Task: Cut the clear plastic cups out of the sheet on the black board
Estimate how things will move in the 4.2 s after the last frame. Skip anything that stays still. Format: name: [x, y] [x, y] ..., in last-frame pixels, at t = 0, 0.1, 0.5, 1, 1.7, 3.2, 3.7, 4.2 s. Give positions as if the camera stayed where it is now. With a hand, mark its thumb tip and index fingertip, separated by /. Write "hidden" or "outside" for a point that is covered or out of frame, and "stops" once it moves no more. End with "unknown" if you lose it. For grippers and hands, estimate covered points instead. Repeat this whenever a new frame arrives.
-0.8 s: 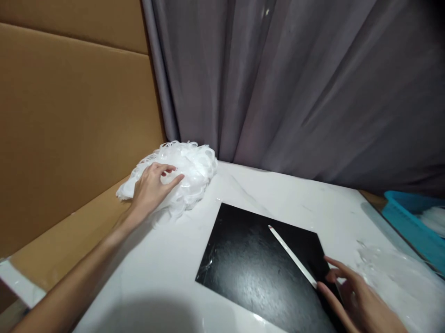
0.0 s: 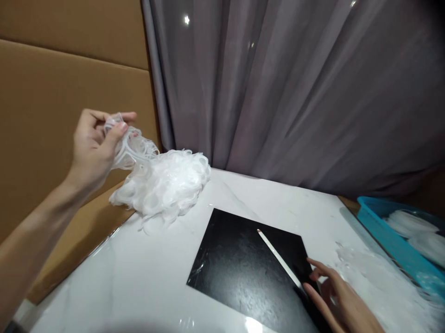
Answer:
slim white craft knife: [280, 258] [280, 258] [280, 258] [280, 231] [323, 161] hidden hidden hidden
translucent plastic sheet of rings: [131, 148] [129, 149] [192, 194] [238, 192] [259, 194] [313, 204] [313, 199] [321, 238]
left hand: [130, 122]/[118, 119] [130, 117]/[116, 109] [199, 137]/[191, 139] [249, 160]/[264, 141] [265, 154]/[286, 140] [237, 175]/[256, 142] [229, 132]/[227, 161] [203, 143]/[204, 172]
right hand: [310, 288]/[309, 260] [307, 290]/[306, 263] [286, 269]/[286, 249] [301, 238]/[295, 237] [298, 171]/[298, 178] unknown

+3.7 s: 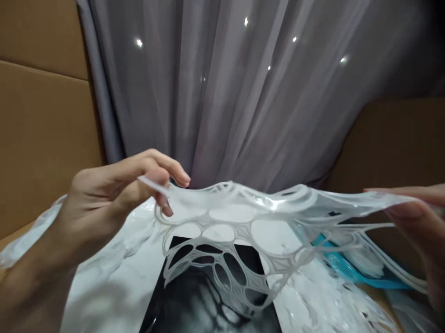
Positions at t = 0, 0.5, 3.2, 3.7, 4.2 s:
translucent plastic sheet of rings: [240, 236] [242, 280] [222, 271] [217, 263] [219, 259]
left hand: [166, 176]/[167, 203] [137, 188]/[135, 224] [137, 145]/[148, 155] [187, 179]/[186, 186] [184, 170]/[184, 174]

